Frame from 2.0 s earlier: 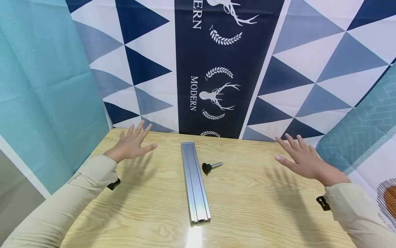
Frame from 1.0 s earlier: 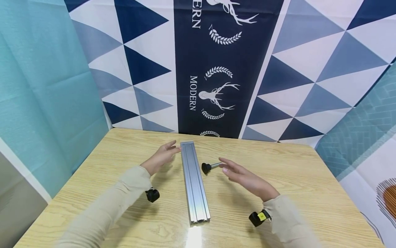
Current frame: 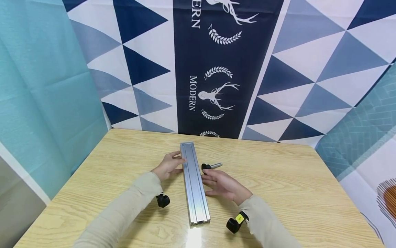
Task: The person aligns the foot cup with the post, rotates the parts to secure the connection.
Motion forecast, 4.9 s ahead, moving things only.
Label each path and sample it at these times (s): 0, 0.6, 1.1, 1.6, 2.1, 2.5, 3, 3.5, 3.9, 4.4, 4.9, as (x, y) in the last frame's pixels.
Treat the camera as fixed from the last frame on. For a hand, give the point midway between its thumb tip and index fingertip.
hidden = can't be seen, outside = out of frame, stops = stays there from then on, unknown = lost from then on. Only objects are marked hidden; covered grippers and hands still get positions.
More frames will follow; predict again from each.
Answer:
silver aluminum profile post: (194, 181) (193, 181) (190, 182) (190, 183) (191, 179) (191, 171) (192, 162) (196, 156) stops
left hand: (190, 156) (190, 158) (190, 158) (189, 158) (189, 151) (191, 142) (194, 132) (199, 130) (201, 134) (201, 141) (201, 141)
right hand: (211, 171) (204, 176) (202, 175) (201, 179) (203, 176) (203, 169) (204, 164) (207, 161) (209, 161) (208, 165) (210, 166)

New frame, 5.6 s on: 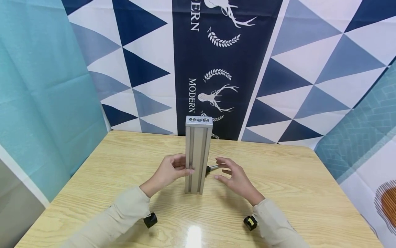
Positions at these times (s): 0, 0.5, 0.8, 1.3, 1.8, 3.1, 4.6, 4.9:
black foot cup with threaded stem: (211, 169) (211, 169) (211, 169) (211, 168) (212, 170) (215, 177) (234, 136) (235, 117)
left hand: (200, 165) (201, 174) stops
right hand: (221, 168) (223, 168) (219, 166) (214, 168) (216, 171) (222, 178) (247, 131) (255, 110)

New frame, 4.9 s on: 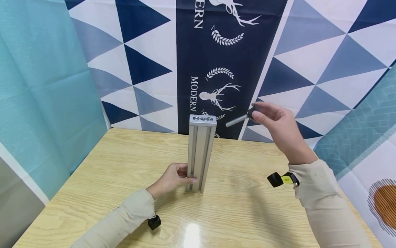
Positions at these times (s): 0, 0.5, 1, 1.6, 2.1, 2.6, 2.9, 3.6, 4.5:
black foot cup with threaded stem: (244, 117) (236, 100) (218, 99) (213, 97) (207, 98) stops
right hand: (259, 110) (252, 89) (229, 86) (216, 87) (207, 90) (205, 91) (206, 93) (208, 88) (207, 85)

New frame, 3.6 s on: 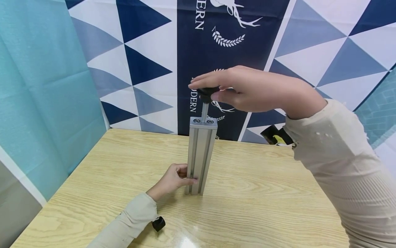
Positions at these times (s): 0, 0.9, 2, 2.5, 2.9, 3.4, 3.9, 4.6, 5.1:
right hand: (209, 92) (208, 88) (206, 83) (210, 87) (209, 89) (211, 88) (208, 84) (212, 94) (211, 88)

